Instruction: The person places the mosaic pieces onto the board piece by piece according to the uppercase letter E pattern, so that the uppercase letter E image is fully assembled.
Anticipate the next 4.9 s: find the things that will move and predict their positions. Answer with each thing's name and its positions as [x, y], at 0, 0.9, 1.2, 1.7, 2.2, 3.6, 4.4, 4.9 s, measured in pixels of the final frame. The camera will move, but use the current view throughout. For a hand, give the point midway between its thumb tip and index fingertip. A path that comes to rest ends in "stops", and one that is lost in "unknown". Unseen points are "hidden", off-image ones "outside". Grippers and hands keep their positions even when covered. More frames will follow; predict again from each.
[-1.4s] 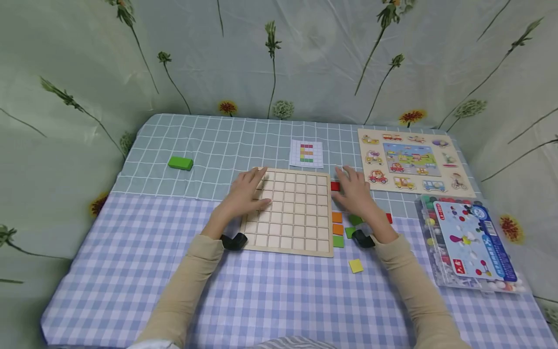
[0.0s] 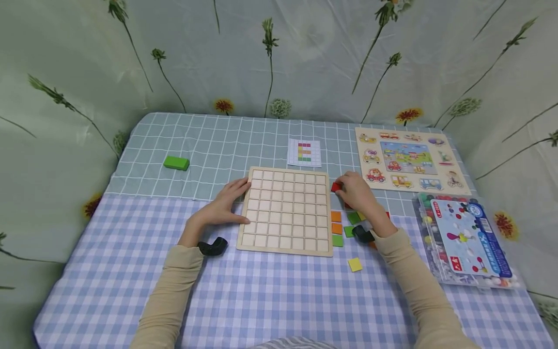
red square tile: [336, 187] [299, 181] [289, 183] [282, 184] stops
right hand: [334, 188] [297, 183] [288, 183] [279, 186] [277, 186] [343, 199] [349, 204] [344, 201]

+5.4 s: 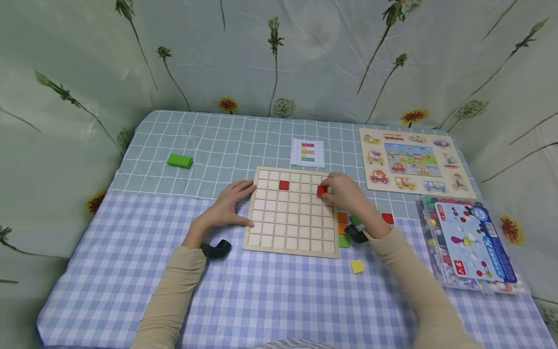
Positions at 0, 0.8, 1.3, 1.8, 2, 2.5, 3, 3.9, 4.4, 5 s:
red square tile: [322, 191] [301, 187] [296, 186] stops
red square tile: [387, 218] [387, 218] [387, 218] [387, 218] [387, 218] [387, 218] [387, 217] [388, 216] [387, 217] [364, 200]
right hand: [319, 193] [300, 189] [294, 188] [297, 188] [303, 187] [334, 195] [366, 203] [382, 214] [384, 220] [362, 201]

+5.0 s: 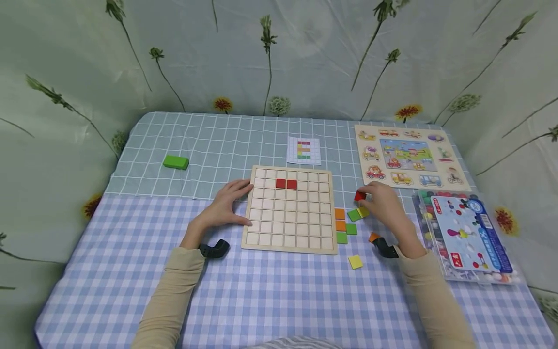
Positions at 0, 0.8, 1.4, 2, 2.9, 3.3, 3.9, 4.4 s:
red square tile: [360, 196] [322, 182] [308, 184] [302, 184] stops
right hand: [358, 197] [317, 184] [304, 184] [299, 186] [333, 193] [354, 199] [362, 207] [361, 215]

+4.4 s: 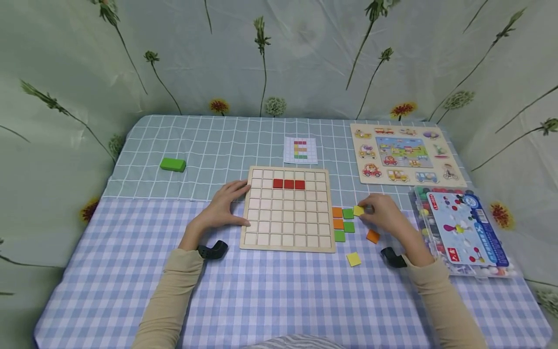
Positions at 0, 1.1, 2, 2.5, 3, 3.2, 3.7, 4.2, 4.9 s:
yellow square tile: [358, 210] [320, 198] [289, 193] [284, 192] [277, 192] stops
right hand: [358, 212] [319, 201] [288, 195] [282, 194] [276, 194] [275, 194] [289, 195] [311, 202] [331, 207]

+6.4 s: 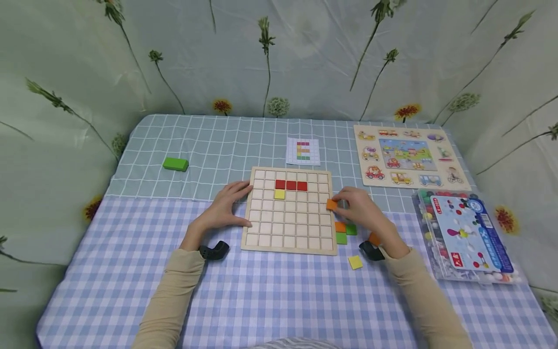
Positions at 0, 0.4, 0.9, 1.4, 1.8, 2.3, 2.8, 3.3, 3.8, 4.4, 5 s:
orange square tile: [332, 205] [309, 201] [292, 204] [280, 205] stops
right hand: [330, 206] [307, 203] [291, 205] [277, 206] [278, 207] [303, 206] [324, 213] [337, 226] stops

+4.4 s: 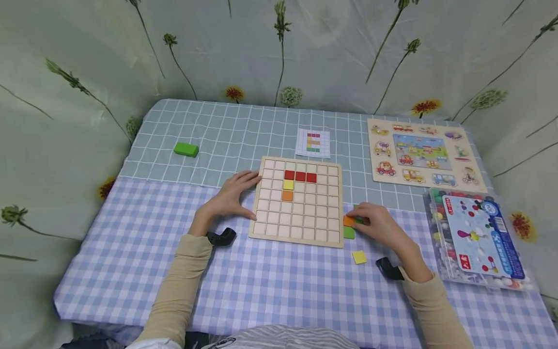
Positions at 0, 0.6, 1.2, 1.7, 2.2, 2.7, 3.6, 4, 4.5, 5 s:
orange square tile: [349, 221] [350, 220] [330, 203] [305, 199] [301, 198] stops
right hand: [347, 222] [348, 221] [326, 204] [302, 200] [298, 199] [296, 198] [345, 207] [366, 217] [378, 229] [378, 235]

